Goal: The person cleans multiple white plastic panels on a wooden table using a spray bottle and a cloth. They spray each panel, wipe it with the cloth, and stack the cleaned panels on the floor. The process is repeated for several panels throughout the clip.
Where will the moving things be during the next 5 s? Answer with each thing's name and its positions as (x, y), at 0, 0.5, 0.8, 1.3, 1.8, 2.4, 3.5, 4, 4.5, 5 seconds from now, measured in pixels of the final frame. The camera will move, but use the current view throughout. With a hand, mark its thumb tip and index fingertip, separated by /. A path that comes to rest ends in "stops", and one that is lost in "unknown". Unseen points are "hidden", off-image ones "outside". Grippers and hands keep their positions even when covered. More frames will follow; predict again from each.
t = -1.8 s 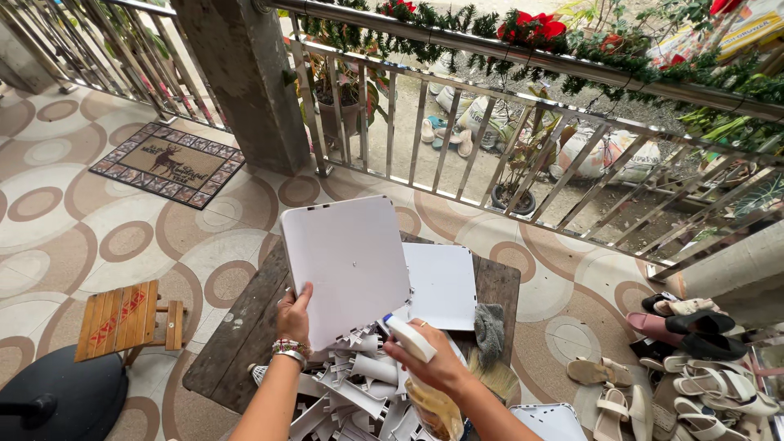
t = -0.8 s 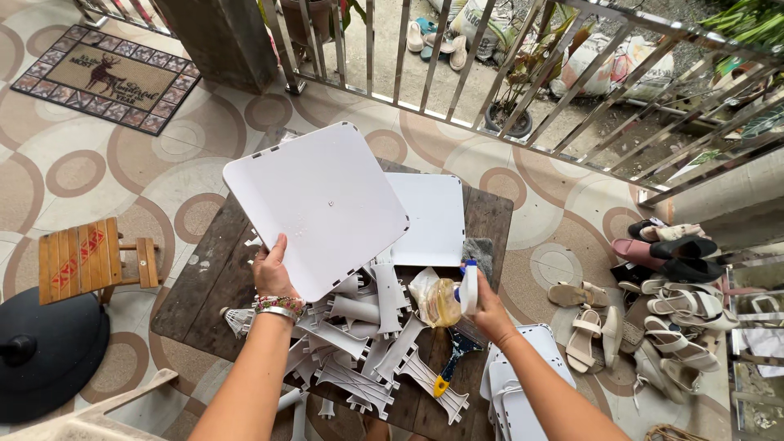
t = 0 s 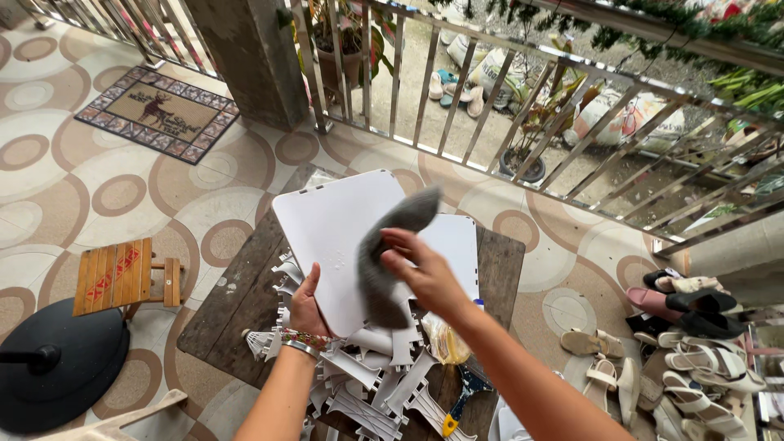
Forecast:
white square plastic panel: (339, 249) (334, 270) (350, 290) (380, 319) (371, 311) (318, 264) (336, 319) (285, 244) (278, 270) (285, 312)
grey cleaning cloth: (390, 255) (357, 264) (386, 238) (325, 276) (309, 265) (278, 319) (362, 235) (270, 317) (390, 253) (318, 342)
left hand: (313, 263)/(341, 263) (292, 283)/(324, 272) (312, 302)/(327, 286) (320, 322)/(320, 294) (309, 324)/(309, 292) (251, 308)/(272, 279) (261, 335)/(288, 331) (213, 290)/(263, 288) (188, 311)/(236, 294) (192, 276)/(236, 274)
right hand: (393, 255)/(391, 231) (330, 258)/(339, 216) (373, 224)/(391, 193) (304, 263)/(310, 220) (305, 283)/(300, 246) (279, 351)/(265, 306) (368, 209)/(389, 194) (262, 378)/(256, 331) (373, 233)/(365, 235) (344, 377)/(315, 364)

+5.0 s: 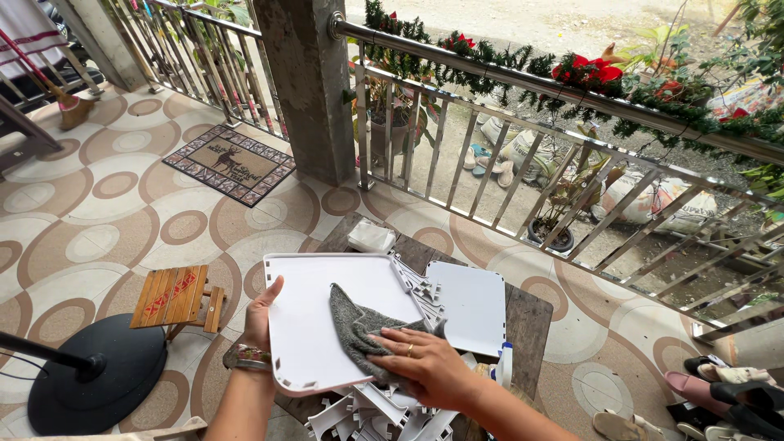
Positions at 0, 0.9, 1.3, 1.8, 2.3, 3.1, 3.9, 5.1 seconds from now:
white square plastic panel: (342, 318) (390, 317) (389, 332) (385, 308) (391, 298) (338, 254) (399, 298) (351, 266)
grey cleaning cloth: (374, 337) (360, 313) (390, 287) (358, 320) (357, 280) (367, 329) (369, 250) (476, 270)
left hand: (278, 275)/(308, 281) (347, 310)/(364, 290) (374, 323)/(373, 306) (336, 279)/(354, 282) (323, 276)/(347, 266) (288, 271)/(301, 261) (368, 308)/(372, 298) (300, 316)/(308, 301)
right hand: (390, 373)/(369, 357) (348, 314)/(339, 279) (396, 257)/(399, 237) (342, 344)/(336, 304) (345, 295)/(344, 257) (355, 329)/(385, 299) (366, 226)/(387, 201) (513, 242)/(478, 241)

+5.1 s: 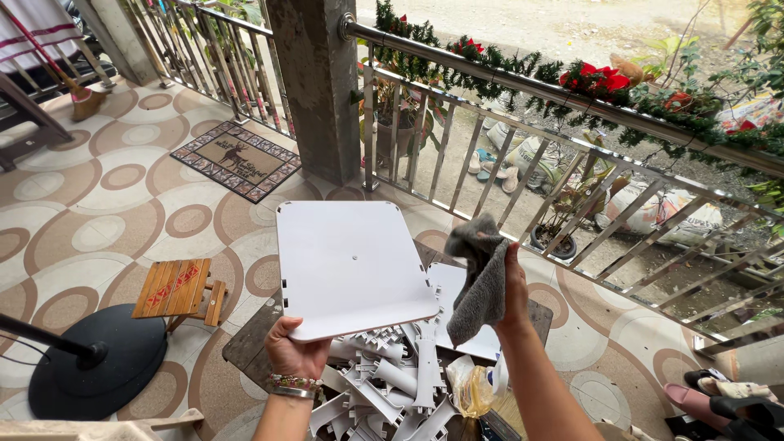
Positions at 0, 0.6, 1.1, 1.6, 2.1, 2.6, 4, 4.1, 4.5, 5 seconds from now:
white square plastic panel: (352, 267) (400, 298) (411, 312) (462, 299) (606, 393) outside outside outside outside hidden
grey cleaning cloth: (478, 276) (353, 320) (390, 318) (510, 327) outside outside outside (562, 439) (490, 398) (490, 398)
left hand: (299, 315)/(308, 300) (333, 358)/(349, 320) (339, 365)/(359, 326) (406, 353)/(424, 315) (560, 426)/(589, 401) outside (512, 342)/(521, 383) (465, 304)/(470, 328) (450, 349)/(449, 324) (436, 347)/(434, 315)
right hand: (515, 249)/(480, 246) (351, 344)/(328, 329) (356, 324)/(359, 283) (500, 289)/(530, 270) outside outside outside outside/(577, 434) (502, 381)/(511, 369) (500, 330)/(500, 333)

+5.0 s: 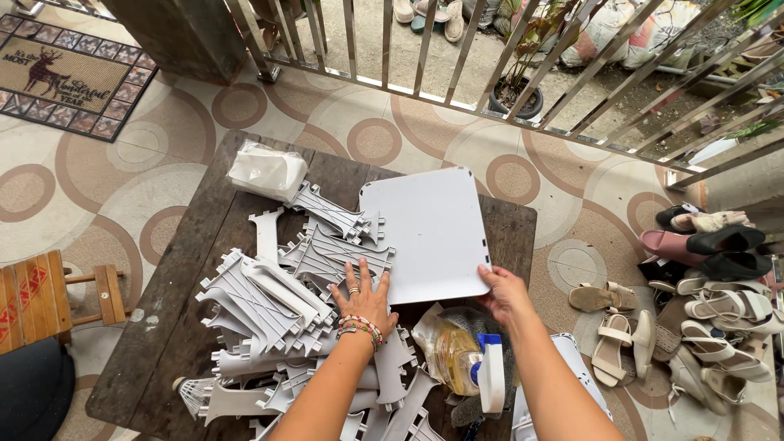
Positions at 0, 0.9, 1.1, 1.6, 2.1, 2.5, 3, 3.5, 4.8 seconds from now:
white square plastic panel: (424, 235) (488, 221) (450, 234) (311, 264) (283, 285) (249, 276) (257, 298) (258, 334) outside
spray bottle with yellow liquid: (470, 365) (470, 365) (470, 365) (462, 380) (395, 426) outside (466, 280) (462, 293) (462, 293)
grey cleaning cloth: (475, 398) (475, 398) (475, 398) (475, 398) (475, 398) (475, 398) (475, 398) (475, 398) (332, 394)
left hand: (394, 321)/(383, 273) (401, 281)/(369, 253) (363, 256)/(386, 247) (270, 304)/(270, 284) (240, 338)/(244, 330) (211, 330)/(218, 322) (209, 350)/(226, 334) (217, 378)/(243, 358) outside
right hand: (479, 266)/(479, 266) (567, 254)/(567, 240) (559, 274)/(549, 263) (435, 402)/(473, 338) (340, 398)/(353, 378) (346, 419)/(365, 399) (449, 272)/(503, 234) (487, 354)/(532, 365) (282, 369)/(291, 295)

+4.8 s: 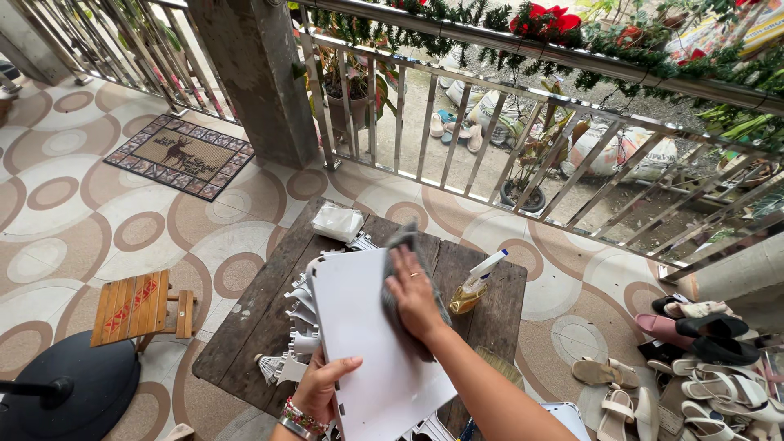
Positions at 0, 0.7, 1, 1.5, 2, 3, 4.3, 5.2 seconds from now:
white square plastic panel: (380, 345) (394, 363) (400, 377) (377, 359) (374, 343) (330, 299) (402, 362) (328, 322)
grey cleaning cloth: (409, 292) (366, 304) (377, 288) (354, 311) (359, 285) (394, 306) (372, 308) (362, 317)
left hand: (356, 356)/(360, 334) (353, 386)/(356, 343) (366, 393)/(370, 352) (317, 338)/(342, 320) (326, 342)/(332, 332) (290, 318)/(312, 310) (353, 364)/(352, 333) (263, 324)/(300, 306)
right hand: (385, 277)/(391, 245) (319, 319)/(304, 299) (338, 249)/(343, 263) (319, 314)/(322, 277) (330, 293)/(321, 263) (381, 272)/(398, 251) (330, 314)/(330, 290) (366, 340)/(359, 305)

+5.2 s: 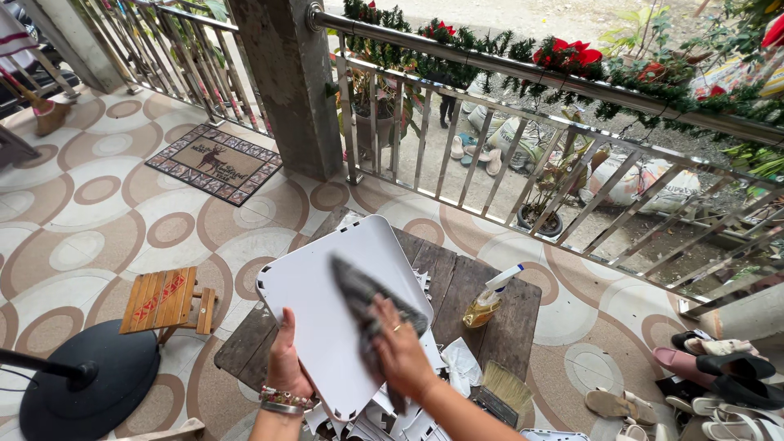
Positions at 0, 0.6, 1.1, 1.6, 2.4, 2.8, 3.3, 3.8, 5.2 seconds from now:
white square plastic panel: (345, 316) (375, 339) (369, 294) (354, 283) (345, 297) (354, 303) (397, 346) (401, 367) (423, 407)
grey cleaning cloth: (377, 315) (402, 265) (427, 328) (434, 301) (439, 308) (441, 312) (379, 283) (406, 305) (385, 337)
left hand: (288, 311)/(321, 300) (320, 316)/(339, 310) (320, 295)/(339, 287) (300, 308)/(323, 293) (287, 308)/(309, 295) (302, 311)/(319, 301) (358, 345)/(360, 323) (361, 361)/(365, 334) (376, 374)/(384, 351)
right hand: (379, 338)/(374, 305) (380, 258)/(391, 231) (430, 298)/(433, 299) (438, 273)/(441, 272) (431, 281)/(431, 283) (432, 283)/(433, 291) (371, 297)/(366, 274) (392, 312)/(390, 291) (351, 314)/(350, 301)

